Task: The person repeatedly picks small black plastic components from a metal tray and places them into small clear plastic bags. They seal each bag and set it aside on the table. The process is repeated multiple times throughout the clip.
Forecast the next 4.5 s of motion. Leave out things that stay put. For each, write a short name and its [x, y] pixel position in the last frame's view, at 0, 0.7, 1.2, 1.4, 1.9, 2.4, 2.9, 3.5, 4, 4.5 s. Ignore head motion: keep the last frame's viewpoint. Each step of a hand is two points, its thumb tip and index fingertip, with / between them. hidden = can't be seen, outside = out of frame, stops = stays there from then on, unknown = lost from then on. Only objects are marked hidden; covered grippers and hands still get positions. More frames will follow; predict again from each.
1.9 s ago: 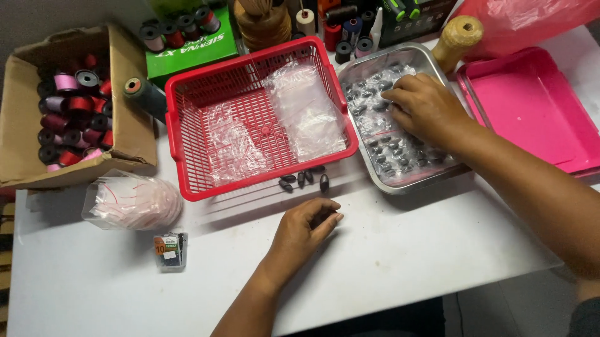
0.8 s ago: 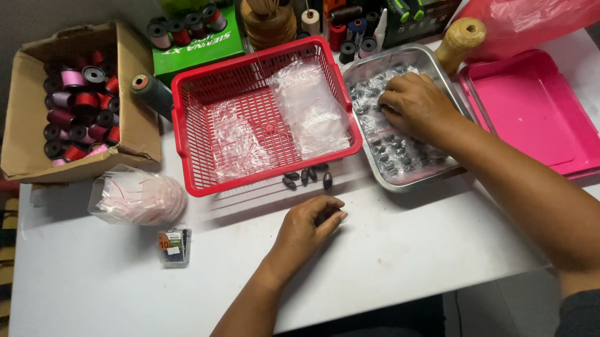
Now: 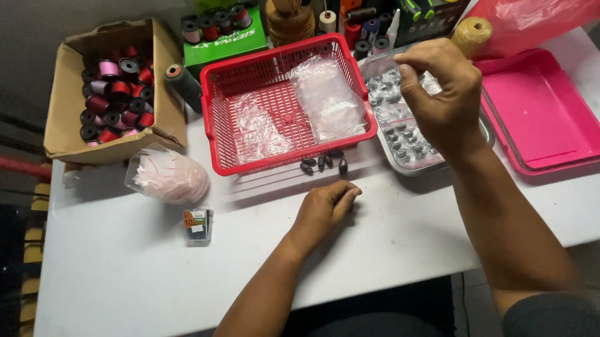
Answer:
small clear zip bag with red seal line: [251, 120] [251, 120] [244, 112] [243, 111] [252, 104] [300, 155] [323, 161] [325, 159] [328, 170] [326, 159]
left hand: [357, 193]/[356, 199] [343, 199]/[342, 196] [351, 199]/[344, 198] [353, 195]/[346, 200] [357, 198]/[358, 192] [289, 169]/[271, 138] [308, 162]/[306, 155] [300, 182]/[295, 147] [327, 176]/[327, 165] [313, 166]/[327, 162]
right hand: [405, 64]/[397, 61] [248, 134]/[245, 128] [250, 134]/[248, 134] [255, 132]/[252, 126] [266, 104]/[262, 97] [323, 153]/[314, 140] [337, 152]/[334, 150] [345, 142]/[344, 156] [366, 133]/[348, 177] [339, 157]/[330, 164]

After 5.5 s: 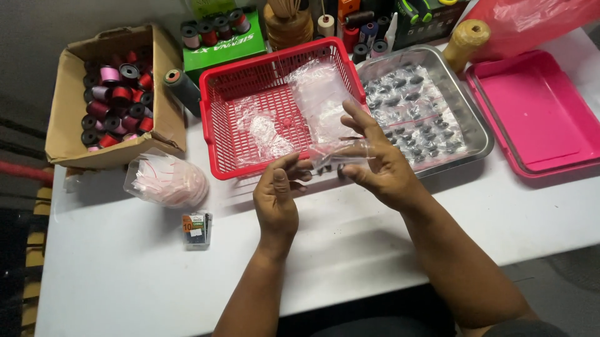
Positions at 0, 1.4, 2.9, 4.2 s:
small clear zip bag with red seal line: [336, 156] [347, 162] [347, 148] [339, 168]
right hand: [342, 172]/[333, 158] [367, 147]/[345, 175] [341, 165]/[334, 128] [352, 153]/[336, 172]

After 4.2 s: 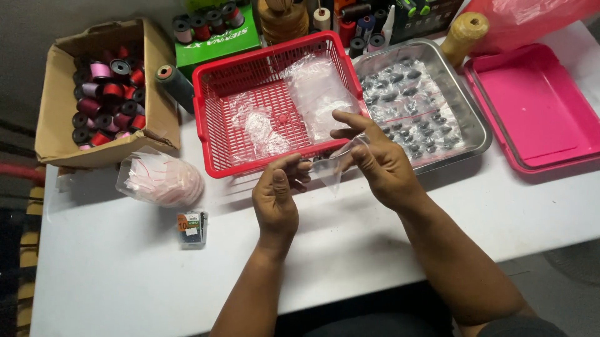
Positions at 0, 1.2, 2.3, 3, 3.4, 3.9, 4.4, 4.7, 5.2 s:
small clear zip bag with red seal line: [336, 166] [317, 168] [324, 168] [300, 169] [278, 171] [279, 171] [286, 172] stops
left hand: [276, 169]/[299, 156] [300, 164]/[305, 161] [346, 190]/[325, 161] [315, 178]/[289, 152] [295, 172]/[271, 147] [299, 173]/[275, 148] [303, 173]/[279, 149] stops
right hand: [348, 151]/[332, 170] [326, 177]/[316, 179] [315, 182]/[309, 191] [358, 151]/[339, 164] [356, 141]/[349, 139] [327, 176]/[324, 168] stops

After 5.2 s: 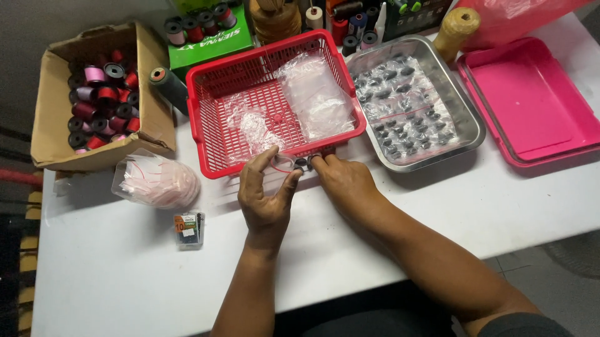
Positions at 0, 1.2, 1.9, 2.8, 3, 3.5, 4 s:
small clear zip bag with red seal line: [281, 170] [315, 179] [324, 178] [303, 166] [307, 167] [308, 170] [316, 170]
small black oval component: [312, 161] [322, 167] [328, 181] [314, 172] [314, 175] [311, 178] hidden
left hand: [301, 173]/[274, 150] [298, 165]/[329, 171] [338, 189]/[336, 179] [311, 164]/[314, 163] [312, 166]/[315, 161] [309, 164]/[313, 155] [317, 173]/[317, 167]
right hand: [326, 172]/[320, 168] [322, 163]/[320, 163] [335, 169]/[335, 172] [320, 177]/[317, 165] [321, 175]/[320, 172] [320, 172]/[319, 171] [313, 175]/[308, 165]

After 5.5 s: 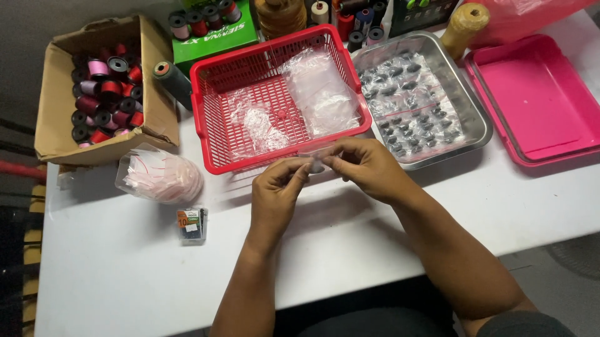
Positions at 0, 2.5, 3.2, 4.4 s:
small clear zip bag with red seal line: [316, 160] [302, 151] [311, 135] [314, 147]
small black oval component: [317, 167] [304, 155] [311, 140] [314, 151]
left hand: [314, 165]/[317, 163] [292, 152]/[296, 147] [300, 133]/[302, 132] [304, 144]/[309, 144]
right hand: [320, 162]/[316, 159] [453, 287]/[451, 299] [326, 135]/[322, 131] [326, 146]/[322, 143]

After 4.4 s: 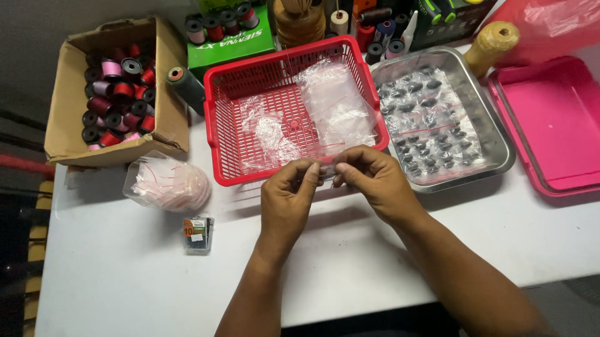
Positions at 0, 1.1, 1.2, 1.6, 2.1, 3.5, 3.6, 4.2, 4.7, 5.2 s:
small clear zip bag with red seal line: [327, 167] [329, 164] [328, 164] [328, 169] [329, 172] [332, 171] [331, 171] [334, 171] [336, 175] [335, 179]
small black oval component: [327, 171] [328, 171] [327, 172] [328, 173] [329, 176] [331, 176] [331, 177] [334, 176] [336, 179] [335, 183]
left hand: [317, 165]/[323, 164] [319, 165]/[325, 162] [316, 164]/[323, 163] [320, 168]/[328, 164] [315, 169]/[321, 169] [327, 168]/[331, 166] [327, 166]/[333, 164] [327, 171]/[331, 166] [332, 172]/[338, 170] [334, 174]/[334, 171]

